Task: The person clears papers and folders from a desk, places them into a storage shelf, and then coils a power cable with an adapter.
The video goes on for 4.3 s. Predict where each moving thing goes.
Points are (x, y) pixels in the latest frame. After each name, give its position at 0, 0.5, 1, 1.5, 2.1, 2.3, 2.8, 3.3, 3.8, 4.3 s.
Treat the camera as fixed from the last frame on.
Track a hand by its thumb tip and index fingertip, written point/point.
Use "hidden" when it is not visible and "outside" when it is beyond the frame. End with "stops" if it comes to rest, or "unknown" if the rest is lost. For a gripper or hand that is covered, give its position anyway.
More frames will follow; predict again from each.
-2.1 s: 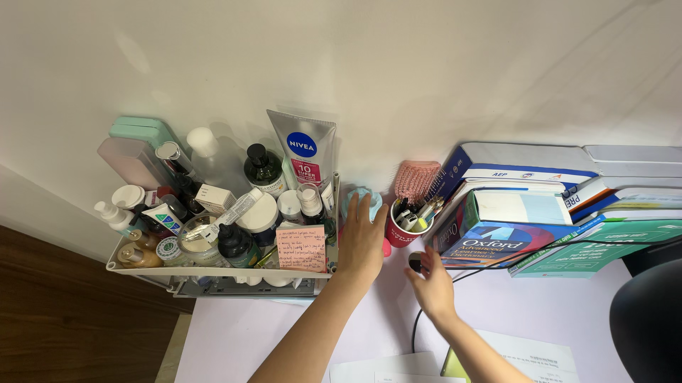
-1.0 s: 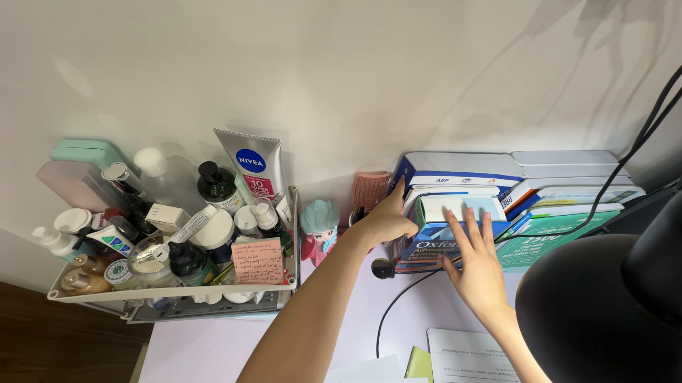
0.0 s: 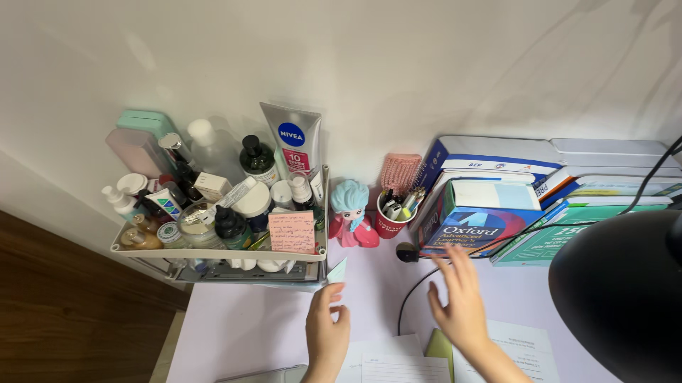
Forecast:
pale green cosmetic tube: (337, 272) (341, 252) (346, 229) (352, 203) (304, 211) (301, 208) (303, 210) (305, 202) (297, 198) (296, 197)
left hand: (345, 306)/(346, 282) (337, 288)/(337, 262) (364, 287)/(367, 278) (289, 243)/(297, 211) (289, 259)/(289, 247) (285, 258)/(289, 225) (290, 255)/(292, 240) (290, 237)/(287, 216) (286, 236)/(285, 215) (309, 300)/(306, 272)
right hand: (433, 285)/(435, 255) (406, 312)/(402, 286) (365, 296)/(372, 262) (351, 213)/(356, 194) (305, 218)/(304, 200) (301, 215)/(300, 199) (304, 214)/(309, 204) (322, 220)/(325, 205) (300, 197)/(308, 185) (333, 210)/(333, 196)

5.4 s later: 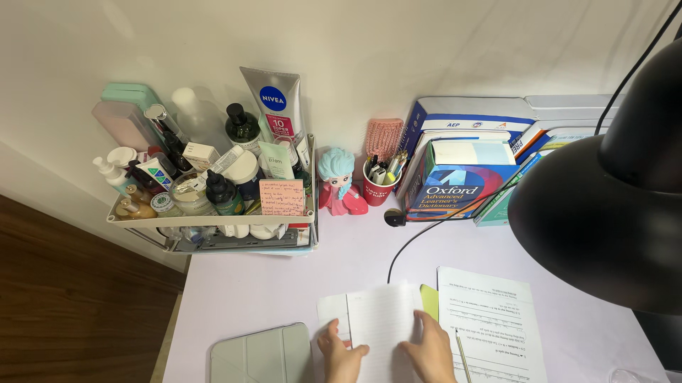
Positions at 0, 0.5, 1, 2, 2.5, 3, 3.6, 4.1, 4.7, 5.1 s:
blank lined sheet of paper: (384, 335) (382, 332) (382, 321) (379, 327) (412, 329) (412, 323) (515, 297) (509, 303) (514, 306) (514, 306)
printed worksheet with answer lines: (332, 312) (332, 312) (332, 312) (332, 312) outside outside (387, 359) (387, 347) (416, 357) (423, 355)
striped pencil: (462, 356) (462, 356) (462, 356) (462, 356) (462, 356) (462, 356) (462, 356) (462, 356) (534, 329) (585, 310)
left hand: (366, 349)/(335, 321) (348, 336)/(325, 308) (356, 338)/(332, 304) (356, 340)/(332, 305) (358, 338)/(337, 308) (365, 339)/(355, 322) (337, 347)/(312, 300) (331, 342)/(300, 316) (353, 354)/(324, 329) (361, 354)/(331, 333)
right hand: (402, 347)/(421, 314) (404, 329)/(423, 290) (406, 311)/(421, 273) (403, 316)/(402, 306) (447, 321)/(446, 305) (450, 312)/(443, 309) (548, 282)/(552, 272) (525, 291)/(531, 280) (480, 323)/(484, 325) (546, 299)/(555, 303)

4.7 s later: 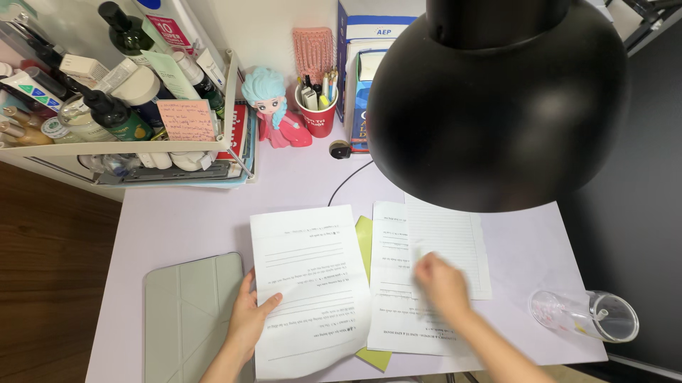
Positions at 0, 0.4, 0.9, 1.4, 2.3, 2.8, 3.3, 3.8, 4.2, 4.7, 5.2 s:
blank lined sheet of paper: (448, 245) (448, 245) (448, 245) (448, 245) (458, 250) (473, 248) stops
printed worksheet with answer lines: (311, 290) (316, 290) (295, 285) (268, 286) (296, 296) (346, 293) (371, 288) (379, 296) (385, 237) (381, 310) (330, 250)
printed worksheet with dense text: (400, 293) (400, 293) (400, 293) (356, 282) (379, 286) (407, 282) (377, 210) hidden hidden hidden hidden
striped pencil: (446, 255) (501, 248) (541, 259) stops
left hand: (279, 292)/(256, 268) (287, 293)/(264, 273) (269, 294)/(256, 275) (236, 298)/(226, 283) (266, 304)/(260, 289) (314, 294)/(304, 272) (335, 291)/(315, 268) (344, 301)/(336, 284) (331, 282)/(327, 269) (322, 294)/(328, 280) (293, 276)/(306, 273)
right hand: (422, 268)/(426, 270) (498, 247)/(507, 251) (373, 309)/(387, 274) (334, 332)/(325, 292) (486, 263)/(497, 260) (437, 266)/(441, 264) (418, 279)/(427, 275) (409, 300)/(419, 296) (426, 283)/(438, 269) (416, 292)/(412, 282) (409, 288)/(416, 269)

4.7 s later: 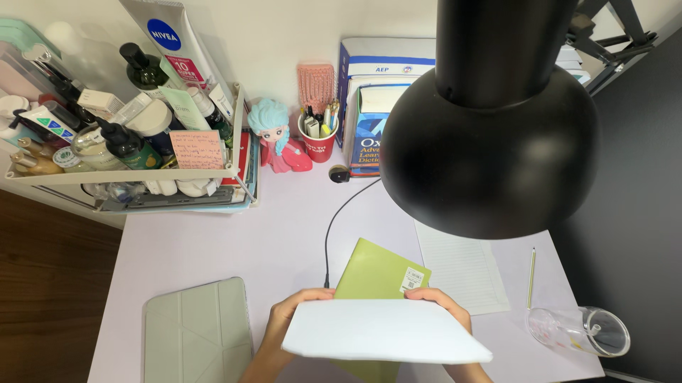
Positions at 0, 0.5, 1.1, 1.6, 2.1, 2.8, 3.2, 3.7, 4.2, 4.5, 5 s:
printed worksheet with answer lines: (382, 328) (331, 269) (356, 300) (361, 313) (374, 319) (456, 305) (466, 312) (427, 322) (361, 337) (377, 343) hidden
lime green notebook: (378, 282) (378, 282) (378, 282) (378, 282) (378, 282) (369, 305) (371, 296) (359, 284) (345, 295) (343, 316) (352, 316)
left hand: (324, 313)/(330, 299) (294, 295)/(306, 292) (248, 305)/(277, 291) (314, 320)/(312, 307) (371, 320)/(361, 295) (356, 373)/(357, 330) (340, 345)/(344, 333) (305, 342)/(308, 335) (293, 346)/(293, 338) (328, 351)/(321, 339) (357, 379)/(354, 339)
right hand: (415, 310)/(411, 299) (408, 305)/(414, 286) (415, 307)/(411, 298) (409, 302)/(404, 296) (401, 302)/(390, 310) (475, 308)/(474, 303) (488, 317)/(485, 311) (444, 322)/(445, 313) (369, 322)/(370, 310) (389, 294)/(381, 303) (406, 302)/(422, 293)

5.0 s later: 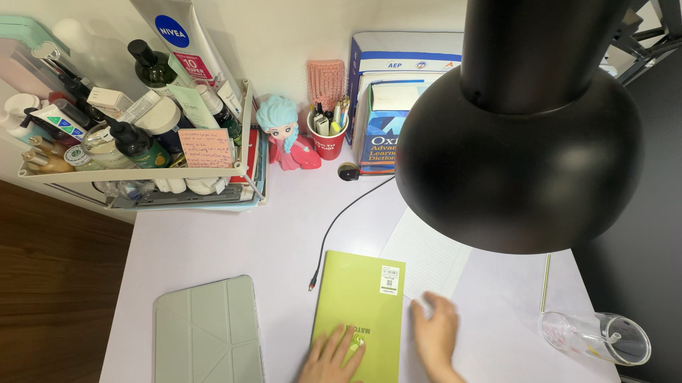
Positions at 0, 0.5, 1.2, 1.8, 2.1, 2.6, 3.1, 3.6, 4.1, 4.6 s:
blank lined sheet of paper: (425, 261) (424, 258) (465, 268) (480, 305) (394, 316) (355, 316) hidden hidden hidden hidden
lime green notebook: (360, 317) (362, 315) (362, 315) (347, 303) (317, 307) (313, 310) (357, 314) (361, 320) (370, 323) (417, 326)
left hand: (365, 381)/(362, 340) (368, 370)/(369, 330) (345, 352)/(359, 326) (312, 350)/(312, 342) (290, 339)/(291, 333) (290, 347)/(291, 340) (339, 374)/(339, 357) (339, 338)/(318, 314) (341, 343)/(342, 326) (357, 338)/(377, 323)
right hand: (416, 304)/(432, 295) (426, 277)/(453, 285) (491, 282)/(495, 276) (501, 341)/(507, 331) (427, 353)/(432, 344) (383, 344)/(385, 336) (384, 333)/(379, 328) (395, 335)/(409, 321) (408, 330)/(409, 328) (462, 310)/(440, 320)

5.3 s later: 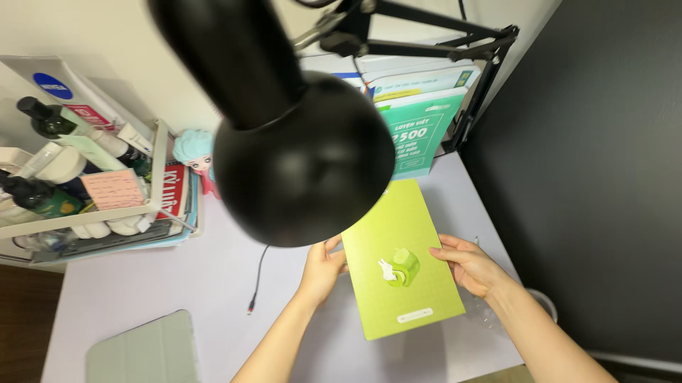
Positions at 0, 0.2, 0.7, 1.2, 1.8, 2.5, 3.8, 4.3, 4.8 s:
lime green notebook: (401, 259) (409, 231) (405, 183) (401, 163) (399, 158) (394, 157) (405, 166) (408, 166) (400, 161)
left hand: (351, 250)/(351, 231) (362, 234)/(353, 207) (373, 195)/(374, 181) (371, 175)/(369, 160) (367, 172)/(365, 158) (365, 168)/(362, 154) (387, 176)/(361, 163) (395, 178)/(366, 160) (387, 179)/(362, 165)
right hand: (434, 249)/(424, 239) (441, 225)/(435, 216) (436, 186)/(433, 183) (432, 169)/(430, 167) (429, 162)/(427, 159) (424, 161)/(423, 159) (421, 170)/(440, 144) (423, 174)/(440, 145) (423, 168)/(433, 141)

